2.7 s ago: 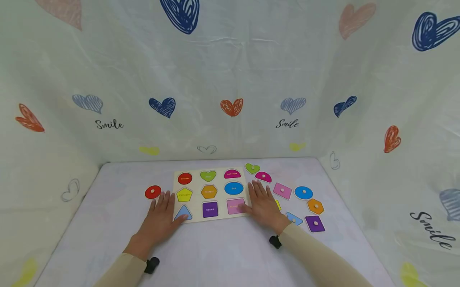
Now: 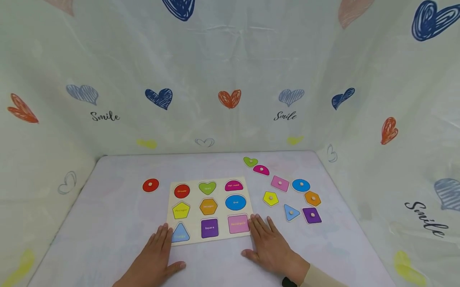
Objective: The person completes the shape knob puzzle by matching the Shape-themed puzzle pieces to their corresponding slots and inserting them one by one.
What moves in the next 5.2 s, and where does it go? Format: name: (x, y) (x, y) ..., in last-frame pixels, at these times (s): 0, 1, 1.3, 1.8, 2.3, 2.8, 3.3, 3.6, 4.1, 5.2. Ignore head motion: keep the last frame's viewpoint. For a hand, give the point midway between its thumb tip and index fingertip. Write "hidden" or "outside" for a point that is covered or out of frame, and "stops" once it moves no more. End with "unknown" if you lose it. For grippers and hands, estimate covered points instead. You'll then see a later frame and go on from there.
red circle puzzle piece: (151, 185) (151, 185) (151, 185) (151, 185) (151, 185) (152, 185) (153, 184) (153, 185) (153, 185) (173, 186)
left hand: (175, 252) (172, 240) unknown
right hand: (243, 241) (247, 226) unknown

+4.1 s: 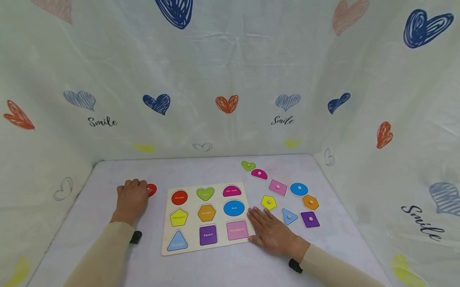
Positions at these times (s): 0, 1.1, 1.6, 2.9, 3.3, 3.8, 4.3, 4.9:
red circle puzzle piece: (150, 190) (171, 191) (178, 194) stops
left hand: (142, 192) (163, 191) (171, 195) stops

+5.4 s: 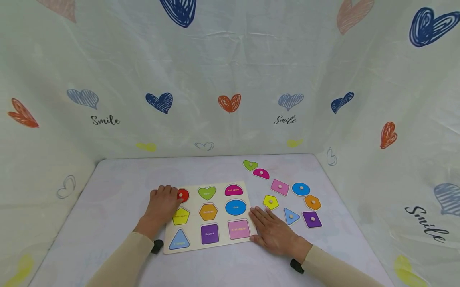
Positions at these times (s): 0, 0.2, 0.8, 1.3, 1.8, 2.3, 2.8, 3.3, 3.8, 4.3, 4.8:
left hand: (174, 200) (171, 203) (166, 220) (165, 231) stops

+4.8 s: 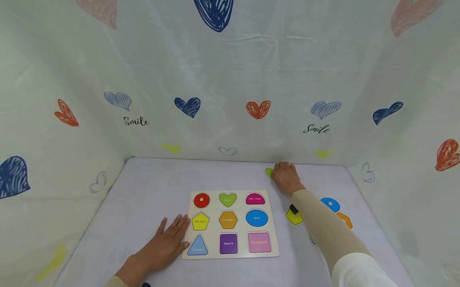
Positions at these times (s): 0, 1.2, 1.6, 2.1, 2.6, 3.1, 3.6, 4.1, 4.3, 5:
green heart puzzle piece: (270, 172) (252, 183) (238, 193) (228, 198) stops
right hand: (275, 173) (254, 183) (239, 191) (229, 196) (228, 198) (228, 198) (227, 198) (227, 198) (227, 199) (237, 188)

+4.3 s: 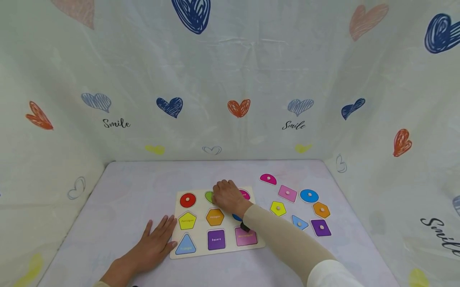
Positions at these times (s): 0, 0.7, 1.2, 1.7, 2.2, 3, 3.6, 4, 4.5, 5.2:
magenta semicircle puzzle piece: (268, 179) (268, 179) (268, 179) (267, 178) (267, 178) (267, 178) (267, 177) (260, 179) (248, 185) (243, 191)
right hand: (213, 196) (222, 186) (236, 181) (258, 176) (267, 178) (269, 180) (269, 180) (262, 180) (250, 187) (244, 192)

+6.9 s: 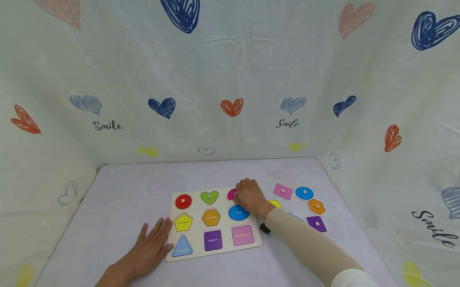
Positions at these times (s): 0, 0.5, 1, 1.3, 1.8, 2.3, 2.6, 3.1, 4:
right hand: (235, 195) (235, 195) (235, 195) (235, 195) (236, 196) (244, 195) (251, 193) (265, 195) (274, 207)

